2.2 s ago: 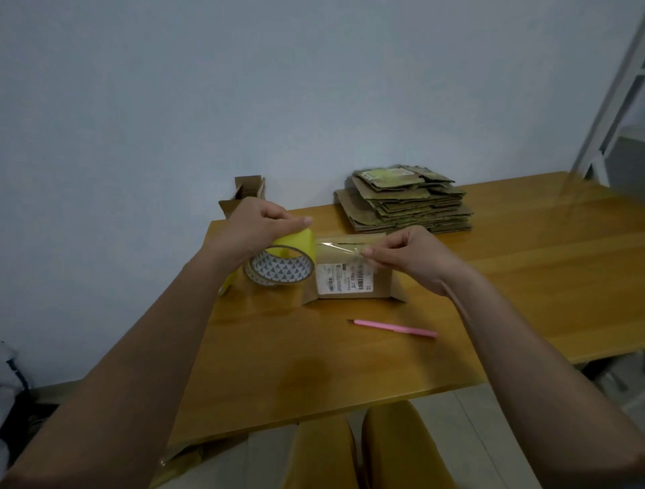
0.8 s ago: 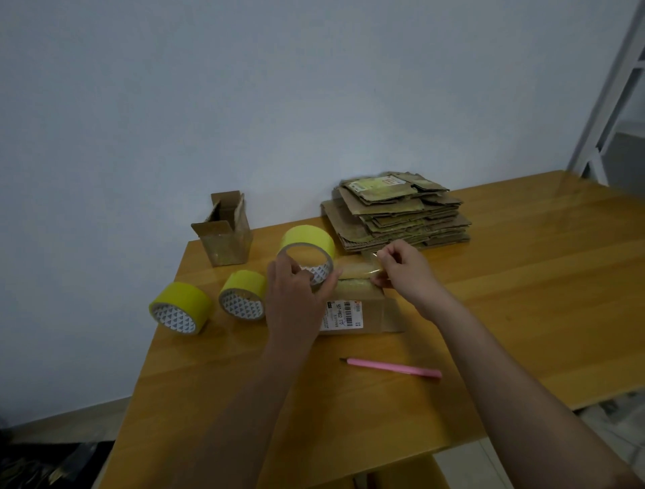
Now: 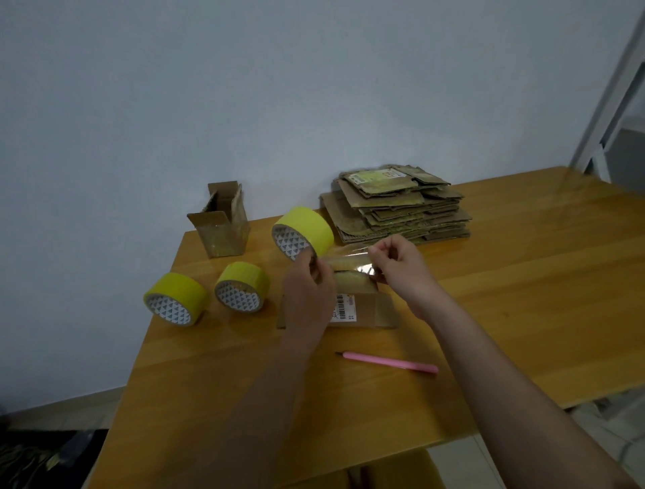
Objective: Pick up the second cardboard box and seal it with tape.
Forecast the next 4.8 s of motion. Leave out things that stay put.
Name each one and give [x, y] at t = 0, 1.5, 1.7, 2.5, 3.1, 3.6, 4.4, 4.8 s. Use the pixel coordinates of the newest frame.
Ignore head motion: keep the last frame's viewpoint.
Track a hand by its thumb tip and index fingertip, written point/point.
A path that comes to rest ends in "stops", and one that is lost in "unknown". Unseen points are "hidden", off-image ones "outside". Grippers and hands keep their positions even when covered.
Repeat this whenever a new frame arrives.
yellow tape roll: [302, 234] [287, 247] [286, 248] [288, 248] [290, 247] [290, 247] [331, 247] [330, 250]
cardboard box with white label: [348, 297] [332, 296] stops
left hand: [321, 259]/[326, 264] [296, 277]/[295, 268] [298, 280]/[296, 267] [291, 280]/[296, 275] [292, 276]/[297, 269] [297, 278]/[299, 277] [314, 275]/[296, 265] [319, 263]/[313, 275]
right hand: [370, 248]/[371, 253] [368, 268]/[363, 273] [363, 272]/[358, 278] [377, 258]/[375, 260] [377, 259]/[372, 262] [377, 270]/[382, 261] [357, 282]/[352, 261] [356, 285]/[352, 260]

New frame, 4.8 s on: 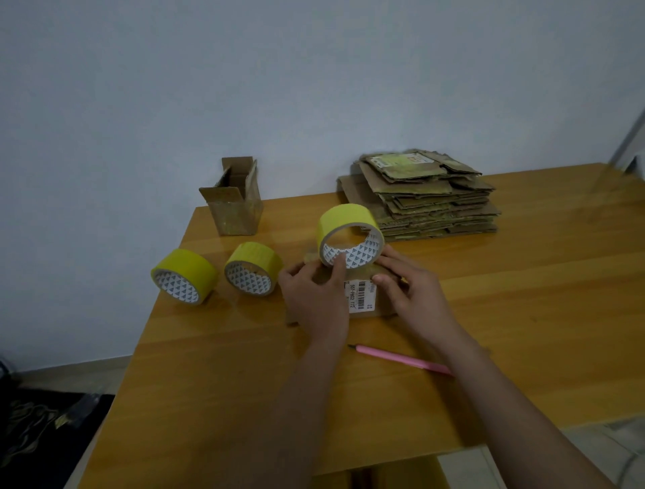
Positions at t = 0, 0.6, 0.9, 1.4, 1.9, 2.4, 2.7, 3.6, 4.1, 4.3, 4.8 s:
yellow tape roll: [350, 237] [302, 242] [296, 244] [281, 261] [291, 275] [301, 279] [300, 322] [315, 330] [307, 344] [311, 344] [314, 341]
cardboard box with white label: [353, 287] [349, 283] [350, 283] [349, 281] [351, 279] [352, 276] [353, 276] [351, 269] [345, 276] stops
left hand: [338, 250]/[330, 262] [292, 255]/[301, 260] [300, 259]/[305, 269] [285, 279]/[283, 275] [306, 289]/[298, 287] [295, 253]/[295, 255] [318, 280]/[297, 304] [341, 291]/[334, 296] [322, 291]/[319, 315] [318, 292]/[322, 309] [319, 290]/[321, 301]
right hand: [376, 276]/[373, 249] [379, 276]/[376, 251] [379, 272]/[373, 251] [381, 268]/[375, 250] [361, 270]/[361, 243] [364, 263]/[362, 251] [374, 255]/[364, 250] [324, 281]/[335, 243] [318, 287]/[330, 244] [319, 300]/[327, 249] [401, 357]/[406, 350]

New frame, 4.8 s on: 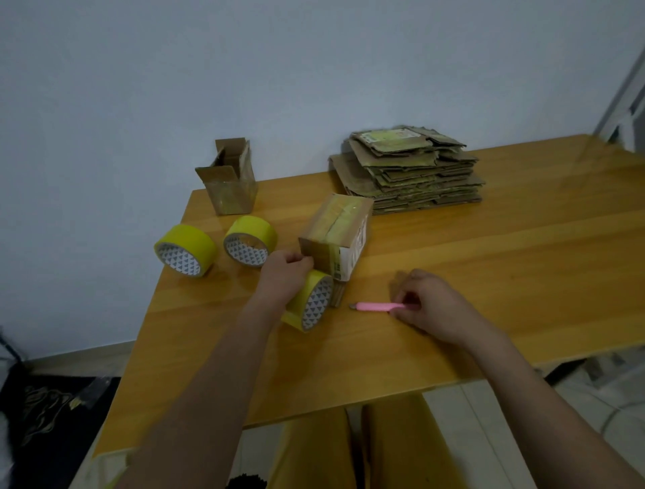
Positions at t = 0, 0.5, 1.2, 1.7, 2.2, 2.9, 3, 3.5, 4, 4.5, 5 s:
yellow tape roll: [309, 300] [308, 301] [307, 301] [299, 302] [253, 322] [219, 325] [204, 330] [188, 335] [197, 318] stops
cardboard box with white label: [338, 238] [338, 238] [338, 238] [329, 242] [321, 237] [321, 246] [321, 246] [321, 246] [321, 246] [325, 248] [329, 250]
pink utility knife: [388, 307] [366, 264] [383, 295] [395, 292] stops
left hand: [312, 254]/[314, 265] [307, 259]/[312, 267] [314, 258]/[314, 267] [316, 264]/[314, 272] [280, 285]/[282, 286] [230, 322]/[215, 290] [214, 320]/[204, 298] [229, 324]/[230, 287] [310, 254]/[292, 227] [304, 219]/[294, 235] [310, 224]/[292, 238]
right hand: [389, 312]/[393, 306] [377, 256]/[366, 254] [389, 267]/[388, 258] [316, 259]/[316, 226] [297, 256]/[304, 249] [264, 296]/[268, 323] [252, 302]/[261, 329] [261, 320]/[292, 307] [360, 201]/[366, 185] [338, 204]/[357, 218] [334, 225]/[362, 229]

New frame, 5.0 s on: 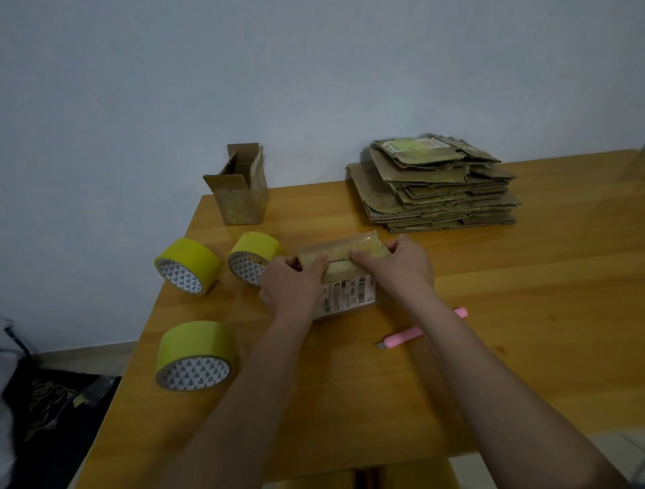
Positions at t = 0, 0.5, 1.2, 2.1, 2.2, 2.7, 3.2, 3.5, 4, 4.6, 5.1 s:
cardboard box with white label: [343, 275] [344, 275] [346, 275] [349, 268] [349, 268] [344, 250] [337, 251] [316, 241] [302, 203] [276, 178] [282, 177]
left hand: [323, 247]/[302, 260] [299, 252]/[303, 259] [316, 270]/[317, 281] [318, 258]/[286, 244] [319, 249]/[292, 233] [281, 259]/[288, 250] [296, 239]/[300, 222] [309, 240]/[301, 225] [281, 209]/[276, 197] [265, 209]/[273, 191] [336, 184]/[345, 186]
right hand: [350, 248]/[381, 253] [385, 237]/[386, 262] [387, 246]/[382, 240] [392, 253]/[398, 243] [397, 243]/[398, 237] [387, 234]/[408, 224] [351, 231]/[372, 212] [334, 227]/[339, 210] [317, 211]/[316, 193] [309, 198]/[308, 173] [424, 178]/[413, 154]

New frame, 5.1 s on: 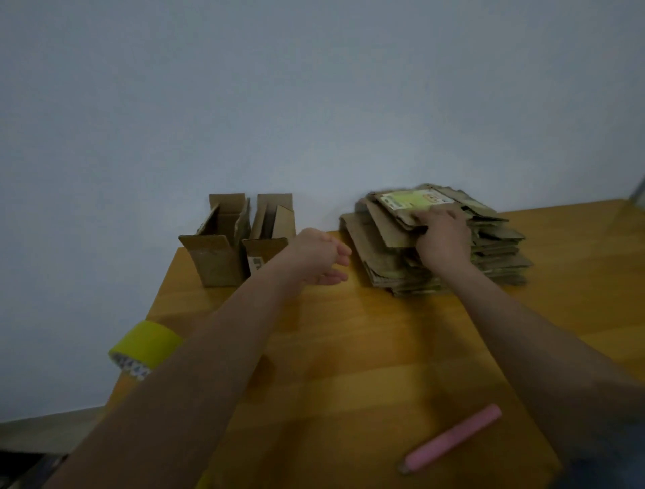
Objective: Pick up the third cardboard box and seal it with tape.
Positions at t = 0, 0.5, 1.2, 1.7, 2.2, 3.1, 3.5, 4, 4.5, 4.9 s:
cardboard box with green print: [420, 205] [419, 176] [404, 331] [372, 356] [341, 372] [351, 362] [351, 358] [348, 360] [345, 355] [348, 364]
left hand: [337, 252]/[348, 254] [358, 250]/[363, 239] [499, 378]/[405, 254] [359, 355]/[356, 339] [270, 292]/[248, 266] [286, 332]/[306, 295] [308, 323]/[314, 300] [298, 319]/[294, 317] [301, 326]/[294, 328] [306, 334]/[283, 308]
right hand: [431, 239]/[417, 211] [439, 204]/[433, 180] [457, 243]/[454, 252] [408, 344]/[420, 278] [410, 314]/[388, 295] [385, 328]/[384, 260] [398, 305]/[410, 338] [417, 288]/[406, 285] [406, 345]/[388, 302] [408, 328]/[400, 328]

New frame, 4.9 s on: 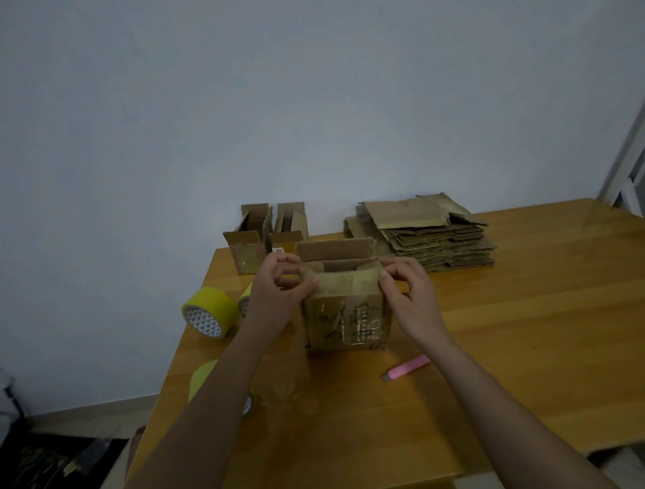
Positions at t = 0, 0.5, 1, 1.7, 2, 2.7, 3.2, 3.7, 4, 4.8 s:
yellow tape roll: [214, 386] [214, 386] [214, 386] [214, 386] [214, 386] [214, 386] [214, 386] [231, 402] [225, 408] [234, 396]
cardboard box with green print: [344, 300] [346, 301] [357, 309] [347, 327] [346, 329] [340, 320] [338, 311] [332, 324] stops
left hand: [315, 275]/[301, 261] [313, 269]/[311, 261] [333, 285]/[322, 269] [312, 300]/[316, 280] [312, 304]/[314, 283] [291, 295]/[290, 278] [262, 354]/[258, 334] [267, 363]/[253, 355] [255, 368]/[252, 373] [273, 394]/[249, 395]
right hand: [382, 274]/[376, 274] [380, 264]/[362, 250] [380, 270]/[373, 265] [374, 281]/[375, 278] [377, 282]/[375, 278] [374, 277]/[365, 270] [330, 335]/[334, 338] [333, 308]/[333, 306] [345, 317]/[336, 309] [339, 333]/[331, 325]

